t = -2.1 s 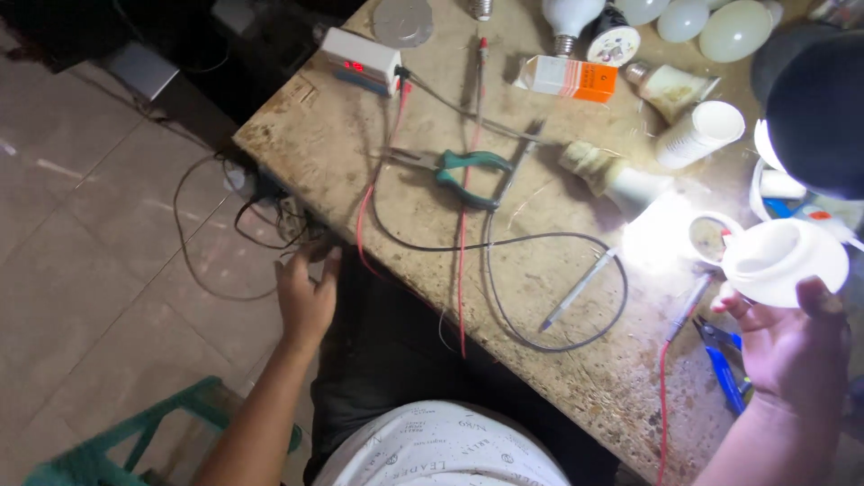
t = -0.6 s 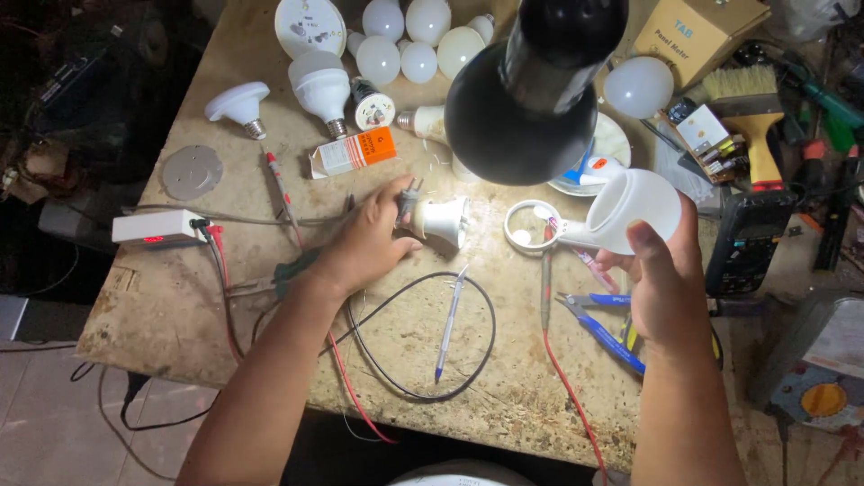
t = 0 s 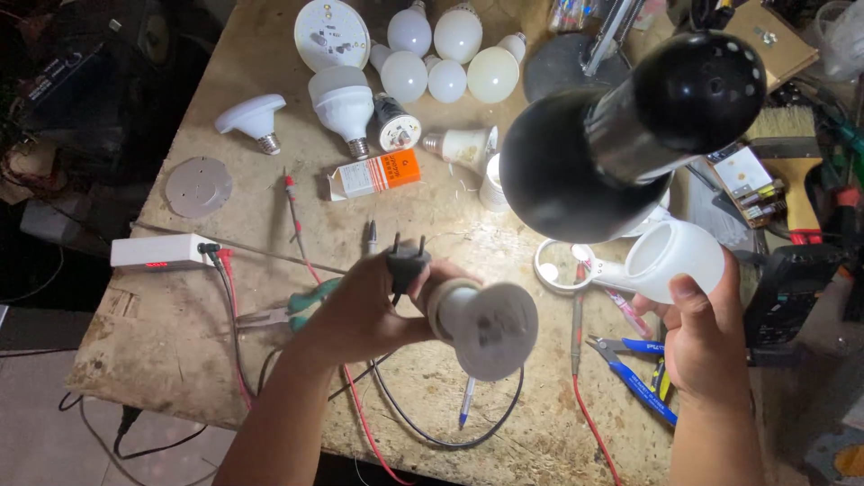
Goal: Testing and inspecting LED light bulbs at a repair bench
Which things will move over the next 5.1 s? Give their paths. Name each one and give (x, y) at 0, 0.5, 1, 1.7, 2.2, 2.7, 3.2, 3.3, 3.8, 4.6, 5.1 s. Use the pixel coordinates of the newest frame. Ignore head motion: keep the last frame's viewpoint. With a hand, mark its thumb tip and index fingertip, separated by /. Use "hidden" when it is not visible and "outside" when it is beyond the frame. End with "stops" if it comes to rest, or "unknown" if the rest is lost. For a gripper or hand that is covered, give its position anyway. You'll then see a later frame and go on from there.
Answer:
white plastic bulb diffuser dome: (675, 262) (695, 274) (707, 281) hidden hidden (617, 305) (599, 321) (588, 314) (571, 290) (566, 283) (564, 284)
open LED bulb body with exposed board: (489, 328) (331, 428) (354, 388) (464, 287) (465, 285) (460, 280) (460, 278) (461, 275) (461, 279) (472, 286) (473, 289)
beige test lamp socket with cord: (448, 305) (302, 410) (315, 368) (429, 283) (428, 283) (422, 278) (423, 278) (422, 276) (423, 279) (432, 283) (434, 285)
black two-pin power plug: (406, 266) (250, 394) (284, 354) (394, 264) (393, 263) (389, 263) (388, 261) (387, 259) (389, 267) (405, 273) (408, 275)
left hand: (462, 340)/(470, 289) (279, 418)/(283, 406) (303, 380)/(302, 370) (447, 303)/(407, 288) (448, 300)/(405, 288) (444, 300)/(405, 290) (444, 298)/(406, 288) (442, 297)/(404, 288) (443, 299)/(406, 292) (440, 299)/(434, 277) (447, 300)/(426, 286)

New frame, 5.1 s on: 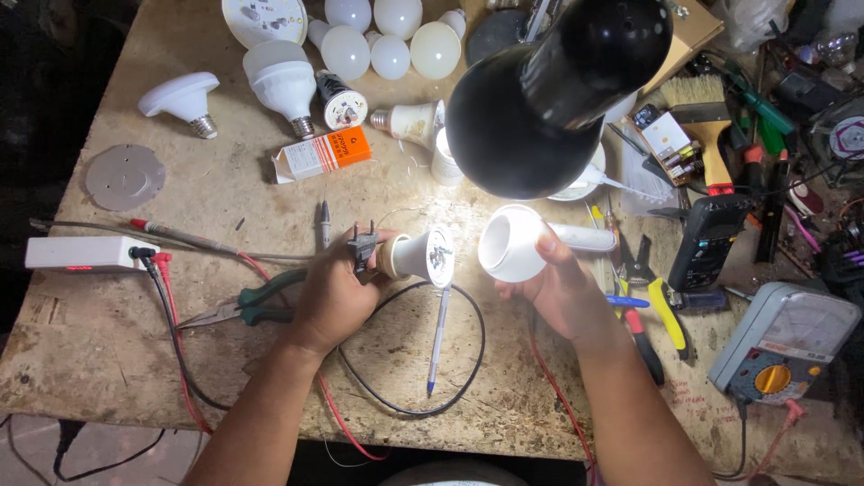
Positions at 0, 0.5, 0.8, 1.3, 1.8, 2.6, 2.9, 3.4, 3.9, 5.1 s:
white plastic bulb diffuser dome: (514, 243) (506, 251) (504, 253) (507, 250) (483, 263) (484, 268) (479, 266) (468, 279) (498, 264) (543, 232)
open LED bulb body with exposed board: (429, 255) (430, 256) (429, 253) (409, 227) (430, 259) (436, 271) (436, 271) (431, 280) (424, 272) (425, 258)
beige test lamp socket with cord: (390, 255) (392, 256) (390, 255) (370, 244) (396, 261) (405, 273) (405, 273) (395, 275) (385, 277) (373, 270)
black two-pin power plug: (363, 247) (365, 247) (363, 247) (338, 234) (373, 257) (385, 278) (390, 276) (410, 283) (386, 270) (165, 462)
left hand: (404, 270)/(382, 256) (395, 272)/(386, 248) (397, 272)/(392, 240) (404, 253)/(368, 244) (401, 283)/(402, 240) (382, 282)/(407, 243) (385, 280)/(404, 254) (430, 307)/(425, 261) (431, 305)/(415, 247) (188, 450)/(174, 445)
right hand: (541, 238)/(497, 220) (516, 258)/(499, 223) (512, 260)/(498, 225) (521, 256)/(498, 225) (479, 288)/(484, 226) (480, 295)/(489, 230) (469, 289)/(480, 229) (448, 312)/(458, 235) (476, 294)/(496, 211) (526, 241)/(528, 231)

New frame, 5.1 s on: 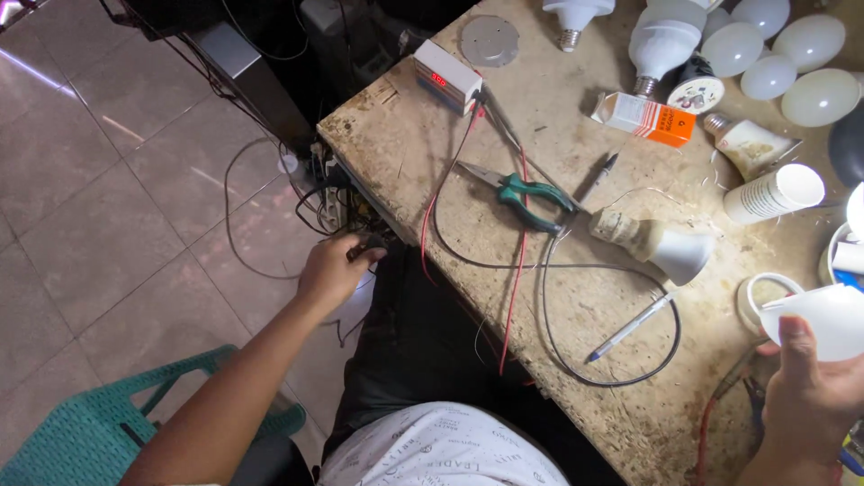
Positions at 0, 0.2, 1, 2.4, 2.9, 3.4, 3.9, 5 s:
white plastic bulb diffuser dome: (818, 321) (819, 320) (839, 322) (858, 338) (854, 346) (838, 311) (830, 293) hidden
black two-pin power plug: (365, 246) (367, 244) (374, 242) (370, 240) (293, 227) hidden hidden hidden
left hand: (385, 249)/(371, 241) (389, 250)/(380, 236) (391, 248)/(375, 238) (401, 246)/(384, 235) (312, 230)/(306, 231) unknown
right hand: (792, 315)/(792, 310) (797, 312)/(796, 312) (812, 313)/(863, 306) (829, 336)/outside (819, 347)/outside unknown

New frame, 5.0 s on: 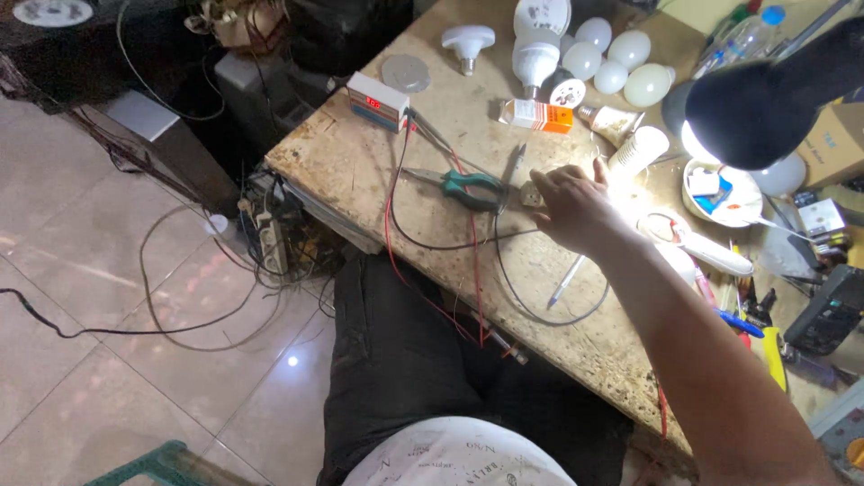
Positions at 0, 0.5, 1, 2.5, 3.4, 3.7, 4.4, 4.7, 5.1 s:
open LED bulb body with exposed board: hidden hidden hidden (627, 204) (642, 187) (641, 202) (667, 209) (647, 211) (632, 178)
beige test lamp socket with cord: (537, 196) (549, 20) (572, 102) (601, 184) (611, 176) (609, 187) (635, 195) (620, 195) (599, 176)
black two-pin power plug: hidden hidden outside (590, 176) (595, 166) (593, 177) (617, 190) (602, 182) (590, 160)
right hand: (533, 218)/(532, 176) (541, 37)/(550, 35) (541, 98)/(570, 112) (726, 228)/(737, 214) (705, 225)/(713, 213) (675, 238)/(711, 202) (650, 241)/(685, 211) stops

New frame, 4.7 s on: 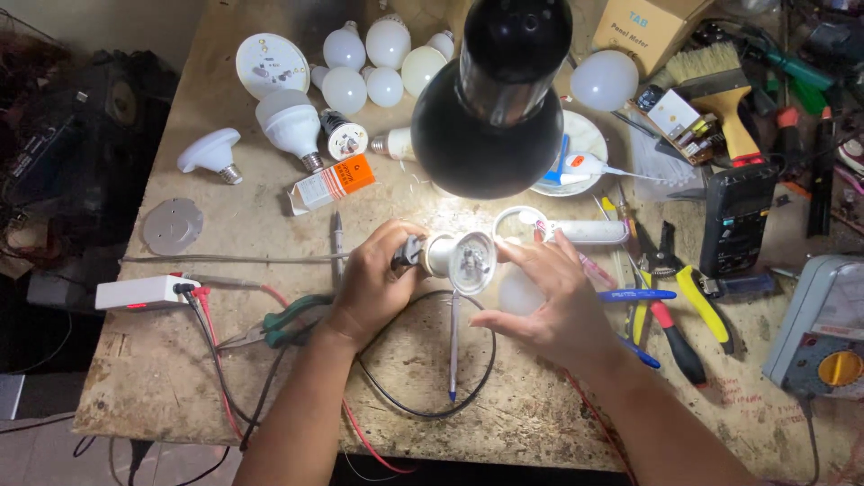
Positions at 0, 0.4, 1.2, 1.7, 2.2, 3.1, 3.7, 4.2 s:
open LED bulb body with exposed board: (467, 262) (435, 232) (436, 233) (430, 229) (452, 250) (430, 245) (428, 252) (433, 245)
beige test lamp socket with cord: (436, 254) (405, 243) (404, 245) (399, 240) (421, 246) (399, 250) (396, 248) (401, 240)
black two-pin power plug: (408, 254) (384, 234) (384, 233) (381, 231) (396, 247) (386, 237) (379, 222) hidden
left hand: (427, 261)/(417, 251) (419, 258)/(411, 232) (425, 259)/(412, 232) (425, 253)/(404, 241) (427, 249)/(394, 263) (420, 258)/(402, 252) (415, 259)/(398, 231) (424, 266)/(398, 188)
right hand: (469, 320)/(495, 244) (478, 307)/(498, 243) (483, 296)/(491, 247) (484, 298)/(489, 249) (446, 308)/(484, 242) (422, 282)/(463, 233) (427, 287)/(458, 235) (427, 282)/(463, 230)

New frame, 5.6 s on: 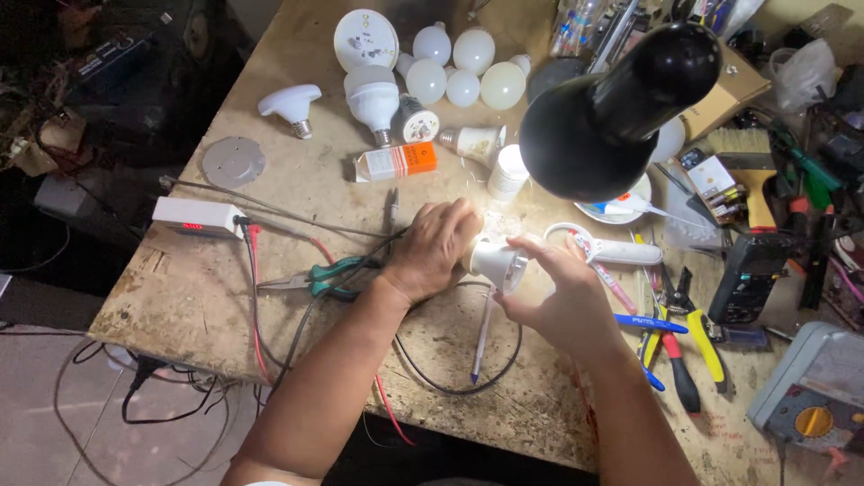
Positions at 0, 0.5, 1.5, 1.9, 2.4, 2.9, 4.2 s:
open LED bulb body with exposed board: (498, 265) (493, 259) (490, 258) (489, 257) (493, 256) (519, 249) (508, 207)
beige test lamp socket with cord: (467, 252) (463, 250) (462, 249) (460, 248) (458, 247) (444, 224) hidden
left hand: (463, 254)/(470, 234) (460, 249)/(466, 229) (453, 251)/(463, 230) (453, 251)/(462, 229) (450, 252)/(458, 226) (456, 262)/(454, 183) (504, 228)/(500, 175)
right hand: (502, 300)/(510, 235) (492, 295)/(505, 234) (497, 290)/(507, 239) (497, 295)/(504, 238) (494, 294)/(512, 230) (493, 276)/(530, 215) (615, 251)/(619, 240)

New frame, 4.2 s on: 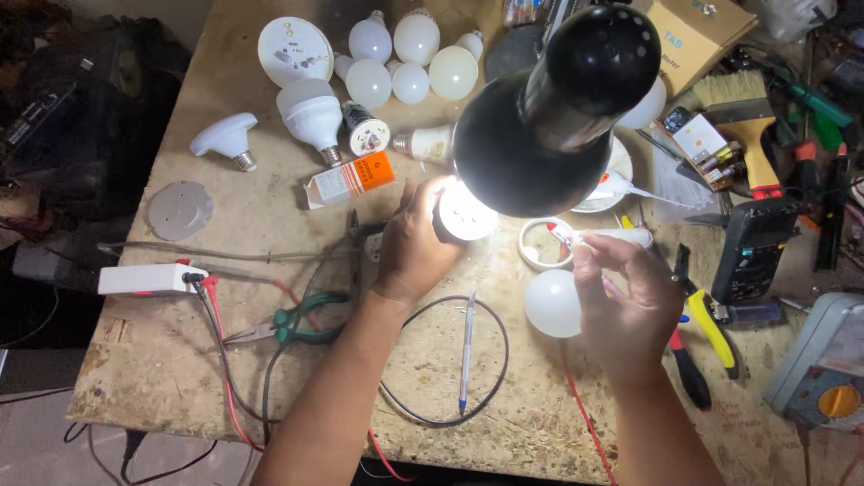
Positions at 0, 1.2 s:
open LED bulb body with exposed board: (467, 211) (484, 241)
left hand: (467, 232)/(450, 177) (490, 278)/(463, 210)
right hand: (581, 253)/(583, 241) (488, 289)/(526, 233)

